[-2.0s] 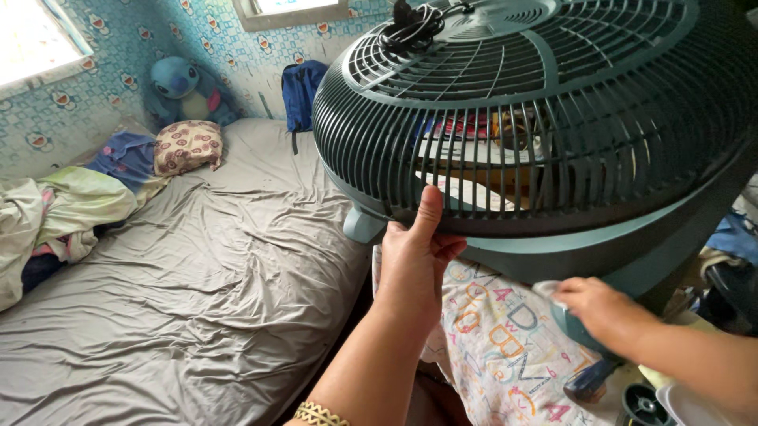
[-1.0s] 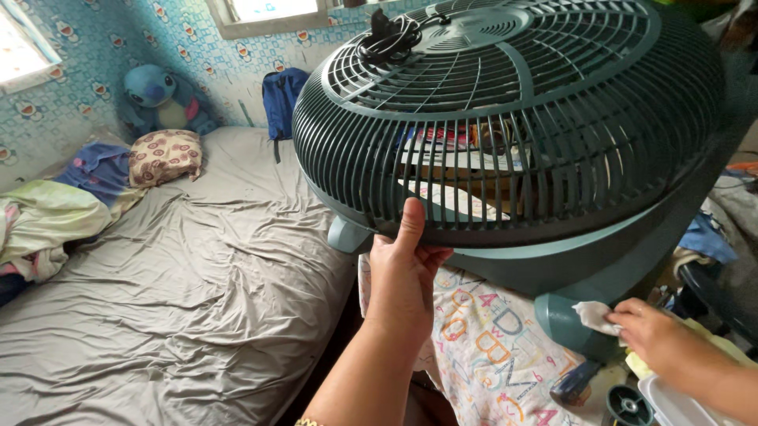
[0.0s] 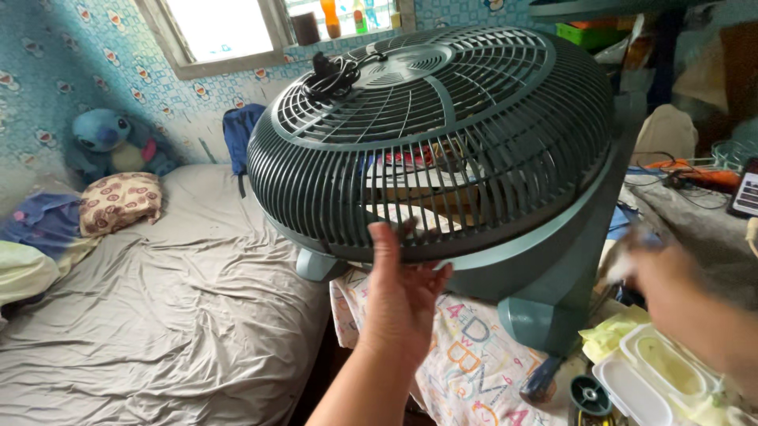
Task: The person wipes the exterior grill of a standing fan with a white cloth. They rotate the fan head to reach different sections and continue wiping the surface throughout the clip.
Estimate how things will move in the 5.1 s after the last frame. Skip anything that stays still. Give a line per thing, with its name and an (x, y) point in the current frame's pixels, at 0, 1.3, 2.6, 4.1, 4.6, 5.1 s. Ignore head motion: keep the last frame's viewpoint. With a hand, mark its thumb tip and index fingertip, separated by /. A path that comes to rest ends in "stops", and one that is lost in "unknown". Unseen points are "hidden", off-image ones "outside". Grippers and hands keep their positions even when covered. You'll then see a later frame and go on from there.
dark green electric fan: (436, 160) (392, 136) (381, 147) (349, 151) (361, 145) (378, 145)
small white cloth: (618, 267) hidden (412, 86) (396, 127) (389, 129) (389, 146)
left hand: (372, 233)/(415, 222) (232, 173)/(274, 153) (341, 190)/(378, 180) (342, 187)/(381, 187) (342, 186)/(386, 190) (343, 188)/(382, 193)
right hand: (630, 261)/(634, 265) (585, 105)/(563, 116) (435, 122)/(423, 92) (406, 147)/(413, 138) (405, 152)/(410, 140) (406, 164)/(389, 147)

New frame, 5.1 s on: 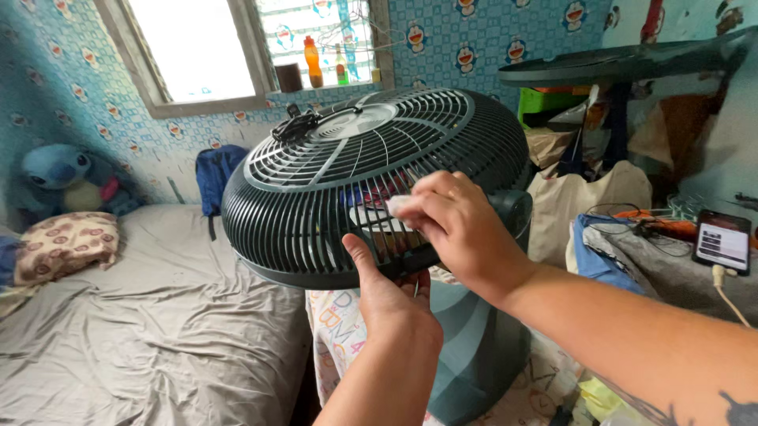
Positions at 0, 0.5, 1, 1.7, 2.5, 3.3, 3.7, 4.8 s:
small white cloth: (399, 206) (393, 215) (438, 149) (434, 159) (449, 173) (440, 173) (420, 160) (486, 149)
left hand: (346, 244)/(380, 245) (345, 244)/(383, 246) (383, 236)/(406, 239) (413, 227)/(429, 238) (410, 222)/(428, 234) (416, 224)/(435, 236) (413, 226)/(429, 239) (473, 226)/(484, 253)
right hand: (415, 224)/(400, 208) (414, 235)/(395, 222) (445, 165)/(433, 146) (453, 187)/(435, 169) (462, 203)/(453, 195) (450, 202)/(443, 188) (435, 184)/(432, 174) (496, 141)/(496, 135)

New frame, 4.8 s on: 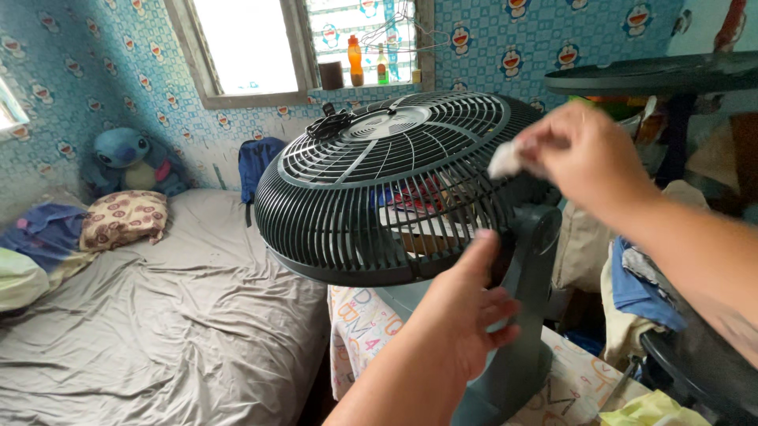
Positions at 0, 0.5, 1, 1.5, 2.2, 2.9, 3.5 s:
dark green electric fan: (405, 199) (400, 200) (398, 201) (395, 202) (395, 198) (391, 202) (378, 202)
small white cloth: (506, 160) (510, 190) (511, 193) (492, 154) (510, 162) (510, 153) (509, 145)
left hand: (486, 236)/(496, 265) (467, 194)/(429, 158) (483, 222)/(430, 152) (485, 223)/(433, 163) (485, 221)/(434, 159) (483, 223)/(435, 154) (481, 225)/(431, 159)
right hand: (516, 152)/(517, 146) (516, 190)/(518, 181) (517, 186)/(515, 181) (498, 150)/(495, 145) (517, 164)/(516, 160) stops

